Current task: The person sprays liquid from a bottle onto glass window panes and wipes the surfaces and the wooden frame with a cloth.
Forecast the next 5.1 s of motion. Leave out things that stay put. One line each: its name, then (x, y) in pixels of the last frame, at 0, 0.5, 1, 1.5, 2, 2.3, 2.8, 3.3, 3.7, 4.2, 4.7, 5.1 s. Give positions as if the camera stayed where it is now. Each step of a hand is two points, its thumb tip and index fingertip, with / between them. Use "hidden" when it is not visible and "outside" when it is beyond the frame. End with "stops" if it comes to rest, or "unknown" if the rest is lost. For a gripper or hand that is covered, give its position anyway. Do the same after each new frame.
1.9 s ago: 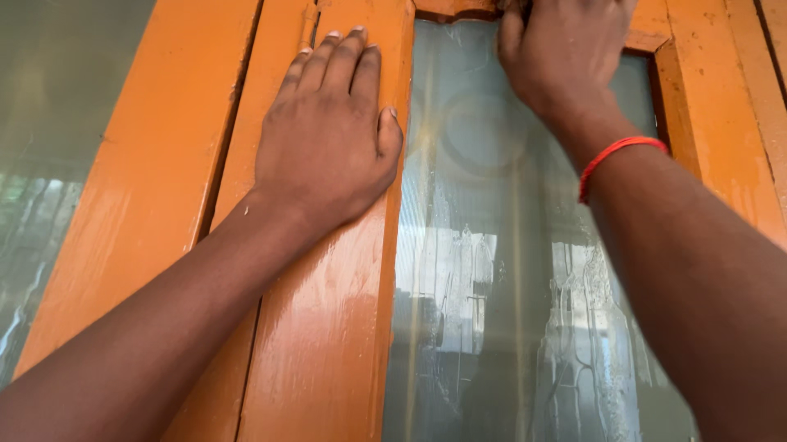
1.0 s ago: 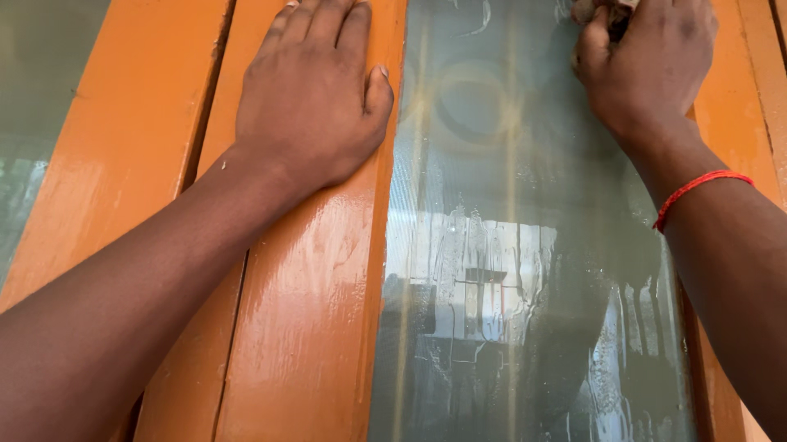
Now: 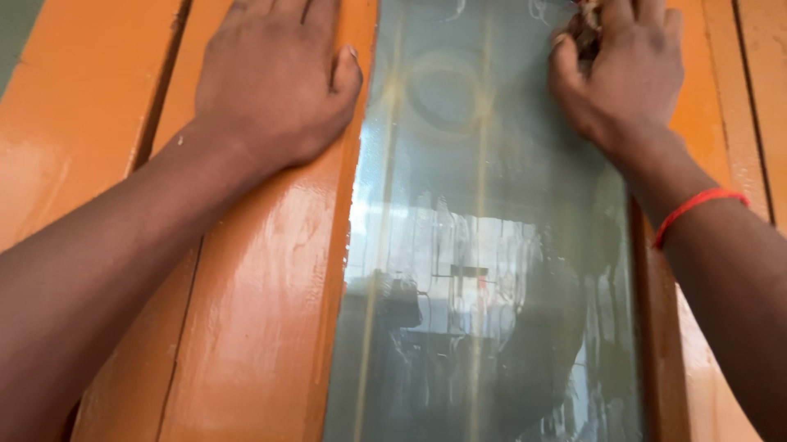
crumpled beige cloth: (589, 27) outside (589, 0) (551, 51) (476, 45) outside (509, 3) (440, 36) outside outside (423, 36) outside
left hand: (347, 56)/(323, 6) (348, 50)/outside (344, 50)/outside (344, 58)/outside (347, 58)/outside (345, 56)/outside (345, 54)/outside stops
right hand: (578, 50)/(595, 32) (534, 17)/outside (576, 28)/outside (549, 68)/(556, 24) (483, 60)/(485, 19) (502, 2)/outside (498, 25)/outside (443, 64)/(445, 18) outside (452, 13)/outside (424, 71)/(424, 20) outside

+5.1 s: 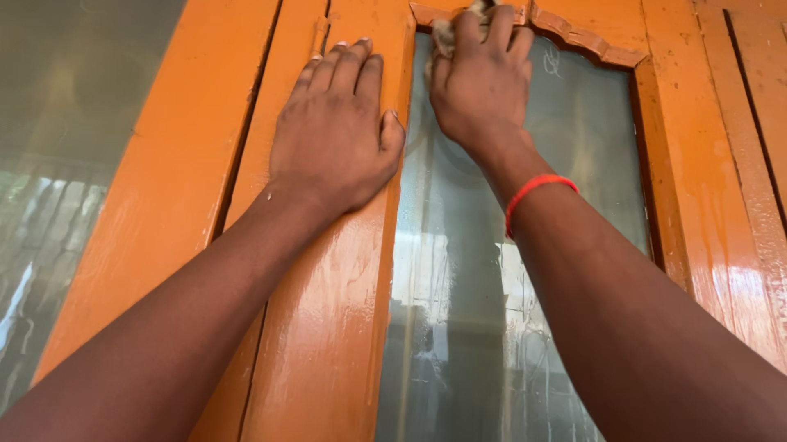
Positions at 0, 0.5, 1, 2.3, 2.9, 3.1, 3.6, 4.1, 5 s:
crumpled beige cloth: (457, 32) (544, 89) (490, 146) (463, 148) (532, 169) (601, 162) (616, 218) (672, 106) (628, 157)
left hand: (389, 113)/(369, 54) (387, 118)/(368, 60) (386, 118)/(369, 59) (385, 120)/(368, 61) (385, 119)/(366, 59) (383, 119)/(369, 58) (383, 120)/(370, 60) (379, 119)/(365, 54) (589, 233)/(595, 128)
right hand: (439, 59)/(459, 20) (516, 109)/(529, 77) (480, 181)/(482, 139) (457, 182)/(464, 139) (530, 214)/(537, 166) (578, 185)/(595, 147) (612, 254)/(609, 214) (649, 132)/(664, 98) (612, 189)/(644, 138)

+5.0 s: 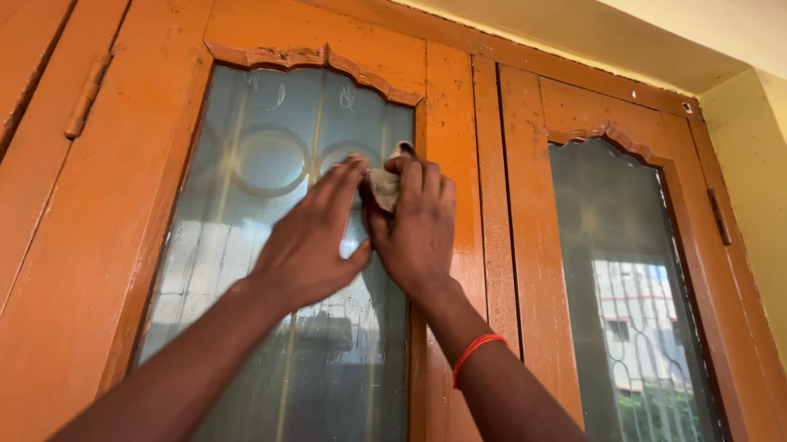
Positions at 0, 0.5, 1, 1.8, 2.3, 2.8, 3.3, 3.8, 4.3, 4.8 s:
crumpled beige cloth: (389, 182) (372, 194) (273, 192) (358, 253) (259, 247) (303, 261) (369, 272) (388, 397) (378, 285) (381, 397)
left hand: (357, 245)/(354, 158) (342, 231)/(382, 155) (317, 239)/(279, 180) (388, 295)/(370, 251) (301, 288)/(265, 247) (338, 307)/(310, 263) (396, 315)/(381, 273) outside/(401, 391) (398, 336)/(386, 288) outside/(394, 401)
right hand: (379, 207)/(398, 166) (351, 206)/(359, 172) (400, 226)/(419, 176) (407, 229)/(425, 188) (407, 255)/(430, 206) (419, 280)/(442, 230) (425, 276)/(440, 231) (434, 275)/(441, 234) (432, 277)/(440, 234) (429, 316)/(442, 264)

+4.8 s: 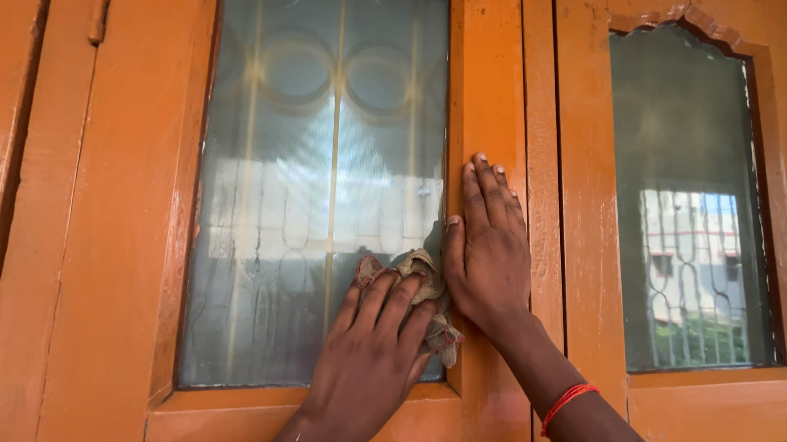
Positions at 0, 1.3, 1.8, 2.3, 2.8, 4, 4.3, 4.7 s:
crumpled beige cloth: (412, 298) (244, 312) (400, 336) (329, 318) (388, 332) (256, 379) (460, 383) (252, 382)
left hand: (428, 355)/(424, 301) (257, 352)/(252, 304) (381, 370)/(392, 345) (342, 364)/(335, 316) (365, 363)/(384, 335) (257, 430)/(269, 374) (431, 423)/(433, 382) (261, 408)/(279, 357)
right hand: (459, 219)/(474, 165) (450, 245)/(465, 189) (450, 247)/(464, 193) (449, 262)/(463, 207) (451, 271)/(462, 213) stops

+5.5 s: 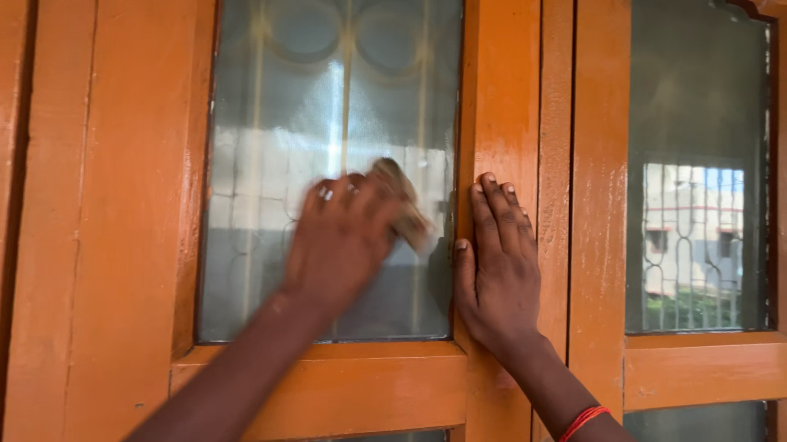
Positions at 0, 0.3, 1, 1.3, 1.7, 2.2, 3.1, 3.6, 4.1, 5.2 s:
crumpled beige cloth: (391, 206) (421, 239) (411, 160) (419, 171) (416, 81) (438, 209) (473, 121) (450, 81) (483, 60) (474, 115)
left hand: (393, 239)/(402, 208) (430, 288)/(429, 245) (424, 204)/(428, 151) (429, 219)/(426, 161) (432, 131)/(428, 79) (438, 242)/(449, 195) (451, 180)/(462, 114) (274, 75)/(276, 28) (217, 58)/(218, 2) (247, 73)/outside
right hand: (467, 240)/(482, 186) (472, 236)/(481, 186) (462, 231)/(483, 177) (460, 205)/(484, 150) (492, 154)/(502, 110) (500, 178)/(496, 139) (446, 174)/(472, 95) (442, 107)/(469, 50) (469, 85)/(512, 41) (462, 142)/(497, 82)

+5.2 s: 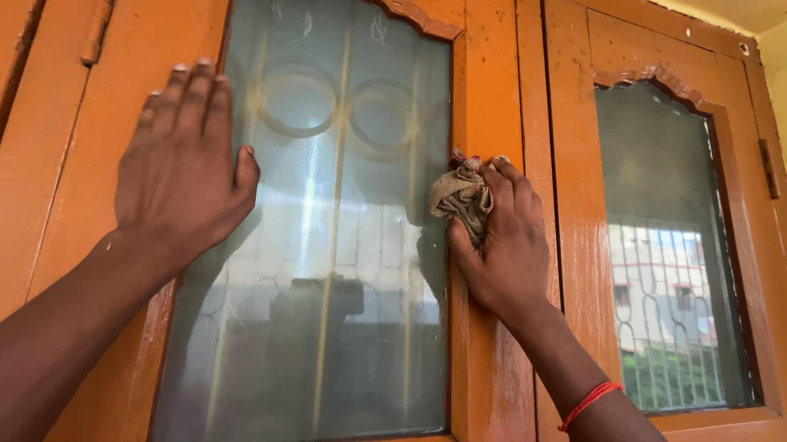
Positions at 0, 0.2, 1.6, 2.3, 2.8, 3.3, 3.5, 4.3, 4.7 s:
crumpled beige cloth: (466, 196) (465, 194) (460, 148) (466, 228) (468, 247) (471, 319) (476, 386) (470, 415) outside
left hand: (240, 150)/(212, 80) (252, 153)/(225, 86) (277, 197)/(280, 155) (255, 241)/(260, 198) (252, 256)/(258, 213) (244, 291)/(253, 247) (235, 326)/(245, 279) (225, 398)/(241, 347) outside/(290, 423)
right hand: (455, 221)/(487, 167) (455, 218)/(488, 163) (452, 174)/(482, 125) (458, 250)/(489, 198) (461, 275)/(490, 220) (463, 346)/(493, 287) (462, 412)/(493, 346) outside/(489, 381) outside/(444, 435)

